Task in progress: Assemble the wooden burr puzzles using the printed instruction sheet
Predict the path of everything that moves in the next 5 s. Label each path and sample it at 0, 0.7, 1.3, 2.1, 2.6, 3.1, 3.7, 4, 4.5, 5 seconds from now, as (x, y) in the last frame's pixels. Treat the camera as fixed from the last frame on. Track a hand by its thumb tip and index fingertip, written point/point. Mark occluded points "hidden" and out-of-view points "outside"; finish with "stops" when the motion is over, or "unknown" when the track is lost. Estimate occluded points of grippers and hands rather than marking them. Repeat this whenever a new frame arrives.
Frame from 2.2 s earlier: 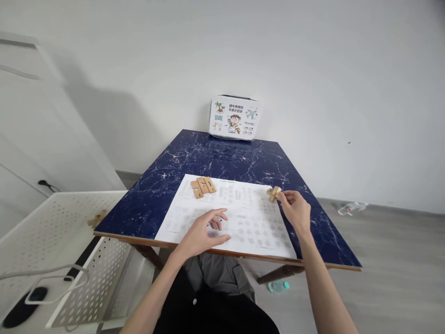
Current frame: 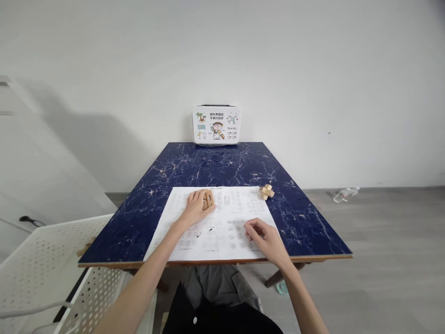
flat notched wooden piece: hidden hidden (220, 229) (215, 227) (212, 223) (214, 222) (214, 225) stops
flat notched wooden piece: (204, 200) (232, 229) (231, 227) (232, 232) stops
flat slotted wooden piece: (209, 198) (240, 226) (239, 225) (243, 221) (240, 221) (242, 214) (224, 217) (223, 221) (219, 224) (216, 227)
left hand: (215, 206)/(210, 191) (245, 244)/(241, 215) (226, 240)/(221, 216) (215, 231)/(212, 229) (209, 225)/(208, 226) (204, 226)/(210, 230) (203, 229)/(209, 232) (203, 228)/(208, 232) (204, 228)/(210, 232) (206, 231)/(213, 230)
right hand: (247, 225)/(246, 232) (247, 225)/(246, 231) (242, 230)/(241, 222) (245, 226)/(246, 218) (243, 226)/(245, 222) (246, 221)/(245, 227) (231, 232)/(225, 226) (229, 235)/(225, 221) (224, 239)/(220, 228) (223, 242)/(218, 232)

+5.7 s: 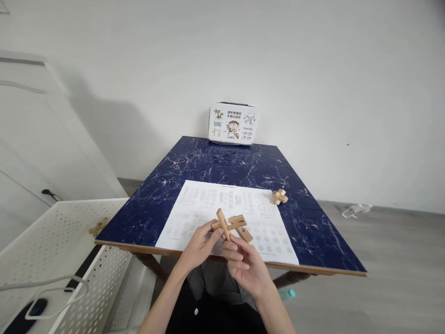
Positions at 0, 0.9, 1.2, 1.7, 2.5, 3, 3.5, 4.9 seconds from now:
flat notched wooden piece: (231, 224) (224, 235) (223, 239) (217, 244) (215, 252) (235, 235) (288, 209) (293, 209)
flat notched wooden piece: (244, 234) (239, 227) (245, 220) (229, 229) (211, 238) (235, 235) (288, 209) (293, 209)
flat slotted wooden piece: (224, 225) (221, 225) (222, 227) (221, 243) (217, 242) (235, 235) (288, 209) (293, 209)
left hand: (223, 228)/(226, 237) (217, 218)/(221, 227) (218, 220)/(221, 230) (219, 221)/(218, 234) (214, 219)/(221, 224) (205, 209)/(209, 213) (175, 211)/(175, 212) (179, 215)/(178, 216)
right hand: (231, 236)/(228, 237) (246, 231)/(248, 235) (259, 222)/(257, 236) (240, 224)/(233, 222) (224, 233)/(219, 232) (248, 231)/(245, 238) (292, 208)/(298, 213) (263, 225)/(260, 229)

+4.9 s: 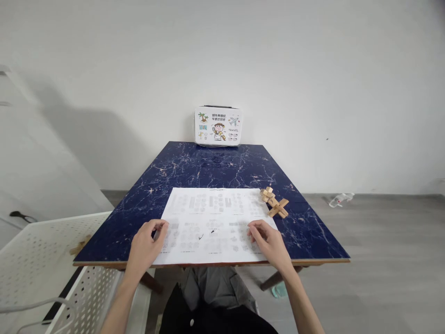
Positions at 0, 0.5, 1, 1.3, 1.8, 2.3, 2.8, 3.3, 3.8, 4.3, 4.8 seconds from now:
chunky wooden burr puzzle: (268, 195) (268, 195) (268, 195) (268, 195) (268, 195) (268, 195) (268, 195) (268, 195) (268, 195) (268, 195) (257, 193)
right hand: (251, 226)/(249, 230) (251, 227)/(249, 231) (252, 227)/(250, 230) (252, 226)/(249, 230) (252, 226)/(250, 230) (252, 227)/(250, 230) (252, 226)/(250, 231) (252, 226)/(250, 231) (250, 227)/(248, 230) (246, 199)/(264, 184) (245, 198)/(252, 191)

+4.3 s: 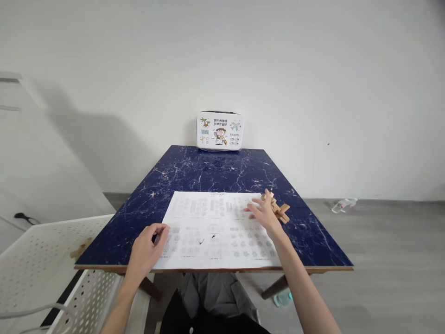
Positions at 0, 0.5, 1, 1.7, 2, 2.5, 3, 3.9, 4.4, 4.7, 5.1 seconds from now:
chunky wooden burr puzzle: (269, 198) (259, 198) (228, 227) (222, 234) (224, 236) (225, 236) (221, 238) (223, 247) (221, 244) (222, 244) (213, 236)
left hand: (167, 230)/(166, 231) (167, 230)/(167, 231) (180, 231)/(179, 232) (228, 248)/(224, 224) (228, 249)/(224, 227) (230, 249)/(225, 228) (225, 248)/(220, 225) (216, 238)/(226, 233) (209, 227)/(229, 234) (207, 231)/(227, 231) (207, 241)/(208, 219)
right hand: (247, 203)/(266, 188) (247, 202)/(253, 195) (236, 226)/(233, 235) (232, 239)/(227, 231) (233, 241)/(229, 236) (234, 241)/(230, 236) (231, 239)/(228, 238) (217, 269)/(216, 236) (218, 262)/(219, 228) (217, 266)/(217, 231) (224, 249)/(222, 239)

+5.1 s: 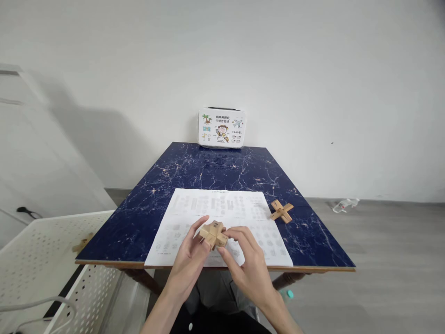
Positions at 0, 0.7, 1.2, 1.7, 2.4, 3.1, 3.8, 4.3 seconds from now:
chunky wooden burr puzzle: (213, 235) (216, 236) (216, 244) (214, 253) (207, 245) (214, 242) (223, 245) (223, 245)
left hand: (207, 239)/(209, 217) (212, 241)/(212, 220) (215, 253)/(213, 221) (201, 261)/(212, 227) (192, 242)/(209, 226) (201, 232)/(215, 230) (215, 236)/(226, 231) (212, 238)/(222, 232)
right hand: (224, 248)/(222, 237) (225, 247)/(224, 252) (226, 249)/(230, 282) (224, 256)/(221, 304) (220, 271)/(220, 301) (214, 258)/(212, 224) (218, 259)/(219, 229) (218, 257)/(220, 228)

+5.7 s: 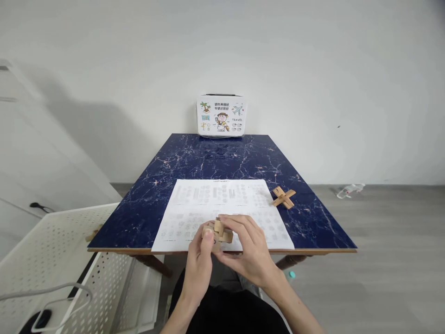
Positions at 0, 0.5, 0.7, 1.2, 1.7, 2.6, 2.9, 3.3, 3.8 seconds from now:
chunky wooden burr puzzle: (220, 232) (217, 234) (216, 237) (214, 243) (230, 237) (227, 242) (229, 241) (227, 238) (224, 221)
small wooden burr stick: hidden hidden hidden hidden hidden (224, 243) (225, 241) (222, 235) (186, 202)
left hand: (210, 227)/(222, 225) (209, 232)/(217, 225) (213, 236)/(216, 225) (228, 257)/(216, 225) (233, 260)/(224, 220) (231, 261)/(221, 213) (232, 261)/(222, 213) (227, 251)/(215, 210) (192, 208)/(178, 192)
right hand: (219, 244)/(218, 221) (215, 246)/(221, 224) (215, 249)/(224, 226) (236, 248)/(232, 226) (235, 245)/(232, 221) (238, 250)/(236, 230) (237, 250)/(236, 233) (234, 247)/(230, 232) (231, 227)/(229, 218)

